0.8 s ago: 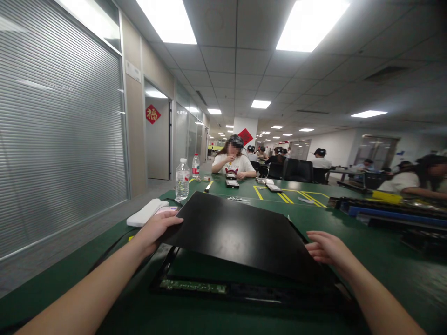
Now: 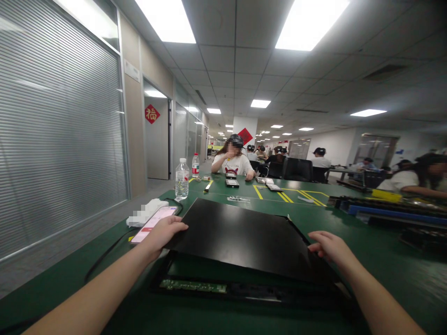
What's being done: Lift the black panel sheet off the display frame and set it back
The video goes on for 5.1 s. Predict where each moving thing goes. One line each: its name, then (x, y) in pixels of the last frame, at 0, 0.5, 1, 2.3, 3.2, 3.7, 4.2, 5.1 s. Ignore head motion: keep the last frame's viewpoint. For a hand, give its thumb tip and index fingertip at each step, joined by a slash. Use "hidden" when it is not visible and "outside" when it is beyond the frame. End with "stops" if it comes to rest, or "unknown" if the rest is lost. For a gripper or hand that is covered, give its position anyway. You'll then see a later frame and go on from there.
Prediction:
black panel sheet: (243, 237) (244, 238) (244, 239) (244, 241) (245, 241) (245, 241) (245, 241) (245, 247)
left hand: (190, 226)/(188, 225) (193, 228)/(189, 227) (193, 230)/(190, 229) (190, 232)/(192, 225) (191, 232)/(191, 225) (191, 233)/(191, 225) (192, 228)/(192, 225) (190, 240)/(190, 236)

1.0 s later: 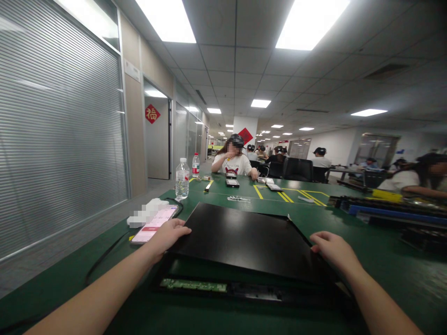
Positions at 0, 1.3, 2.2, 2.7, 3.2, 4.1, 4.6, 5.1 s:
left hand: (194, 230)/(191, 229) (191, 232)/(192, 224) (191, 232)/(192, 225) (192, 232)/(192, 225) (193, 228)/(193, 225) (191, 240)/(191, 236) (194, 258)/(202, 235) (185, 278)/(204, 247)

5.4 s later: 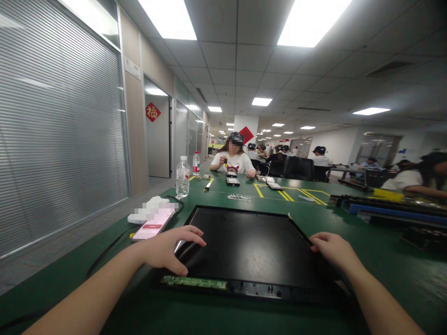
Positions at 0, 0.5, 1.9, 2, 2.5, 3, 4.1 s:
left hand: (183, 274)/(204, 246) (182, 273)/(204, 248) (178, 229)/(188, 226) (180, 228)/(190, 223) (183, 220)/(185, 215) (189, 221)/(185, 212) (194, 223)/(196, 215)

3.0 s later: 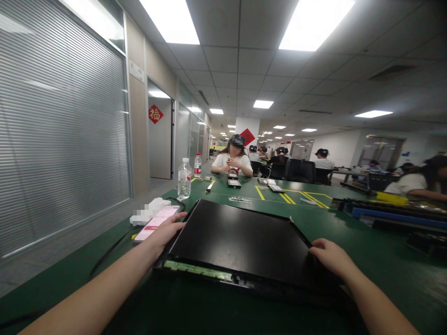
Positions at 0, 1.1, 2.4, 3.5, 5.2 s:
black panel sheet: (246, 240) (246, 238) hidden (351, 233) (350, 235)
left hand: (191, 223)/(187, 214) (197, 225)/(198, 217) (189, 210)/(191, 210) (192, 216)/(190, 214) (181, 240)/(192, 231)

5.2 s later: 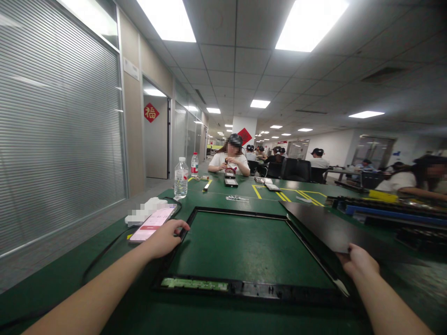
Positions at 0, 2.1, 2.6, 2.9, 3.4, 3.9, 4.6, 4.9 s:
black panel sheet: (342, 231) (337, 226) (305, 225) (284, 223) (248, 221) (246, 214) (247, 229) (248, 230)
left hand: (177, 239)/(188, 230) (178, 238)/(188, 232) (186, 216)/(185, 212) (188, 209)/(189, 209) (190, 215)/(192, 208) (188, 213)/(189, 199) (195, 229)/(195, 212) (196, 234)/(196, 214)
right hand: (342, 243)/(353, 245) (343, 232)/(355, 233) unknown

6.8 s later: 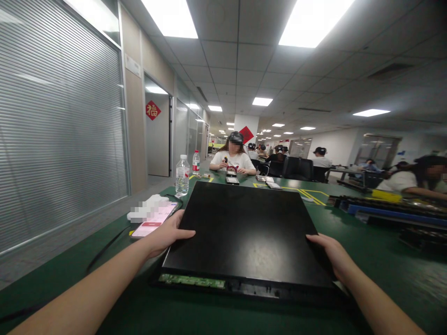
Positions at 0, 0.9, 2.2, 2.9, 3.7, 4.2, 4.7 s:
right hand: (306, 236)/(305, 236) (304, 238)/(301, 235) (301, 241)/(299, 234) stops

